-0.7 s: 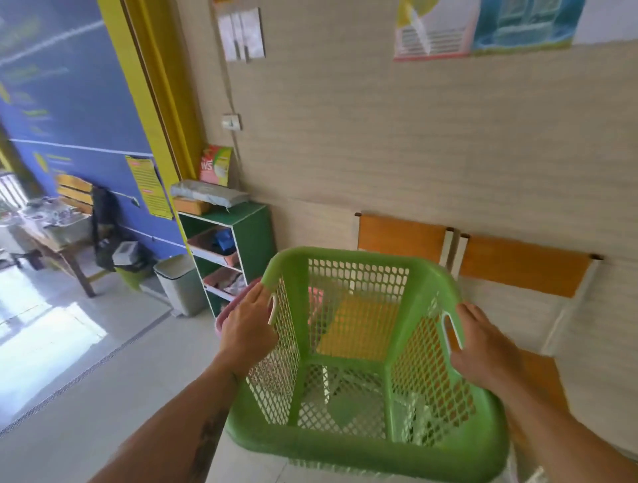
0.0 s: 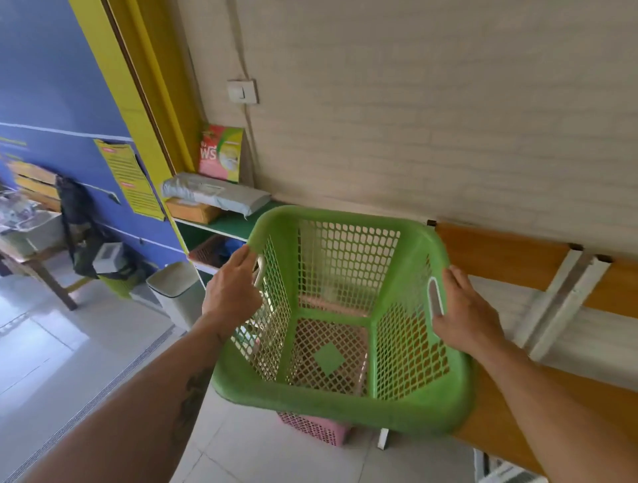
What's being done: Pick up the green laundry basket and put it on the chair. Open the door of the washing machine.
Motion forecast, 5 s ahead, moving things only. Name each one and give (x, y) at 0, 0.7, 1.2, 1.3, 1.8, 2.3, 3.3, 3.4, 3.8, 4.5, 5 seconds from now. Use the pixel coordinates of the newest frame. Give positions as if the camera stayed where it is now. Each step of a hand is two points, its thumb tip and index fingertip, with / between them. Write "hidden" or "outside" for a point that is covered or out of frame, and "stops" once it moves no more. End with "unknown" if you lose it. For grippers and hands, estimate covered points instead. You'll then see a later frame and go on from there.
green plastic laundry basket: (341, 324) (314, 311) (316, 352) (315, 352) (324, 357) (324, 357) hidden hidden hidden hidden hidden
left hand: (246, 290)/(258, 251) (257, 283)/(271, 256) (267, 332)/(275, 316) (266, 332)/(275, 316) (278, 290)/(292, 285) (388, 280)/(404, 272) unknown
right hand: (433, 315)/(443, 264) (378, 320)/(388, 283) (355, 374)/(370, 337) (354, 374)/(369, 338) (361, 331)/(383, 317) (497, 389)/(546, 382) unknown

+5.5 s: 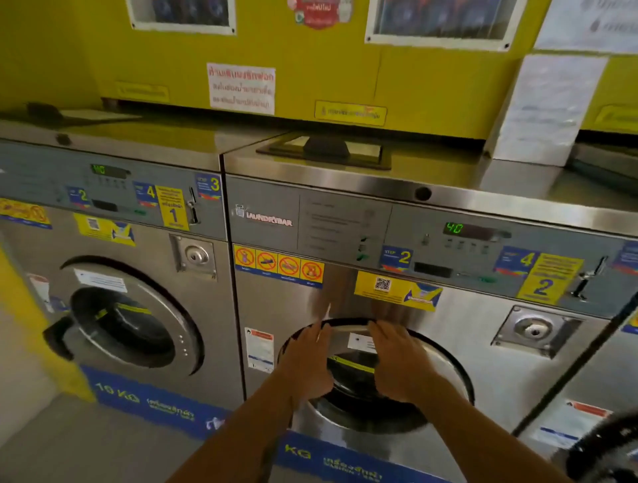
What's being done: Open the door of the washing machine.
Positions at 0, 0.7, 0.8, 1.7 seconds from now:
round steel washing machine door: (371, 378) (376, 410) (376, 436) outside
left hand: (330, 375)/(329, 322) (330, 420)/(332, 364) (334, 445)/(342, 396) outside
right hand: (378, 373)/(372, 321) (374, 419)/(370, 349) (379, 440)/(376, 368) outside

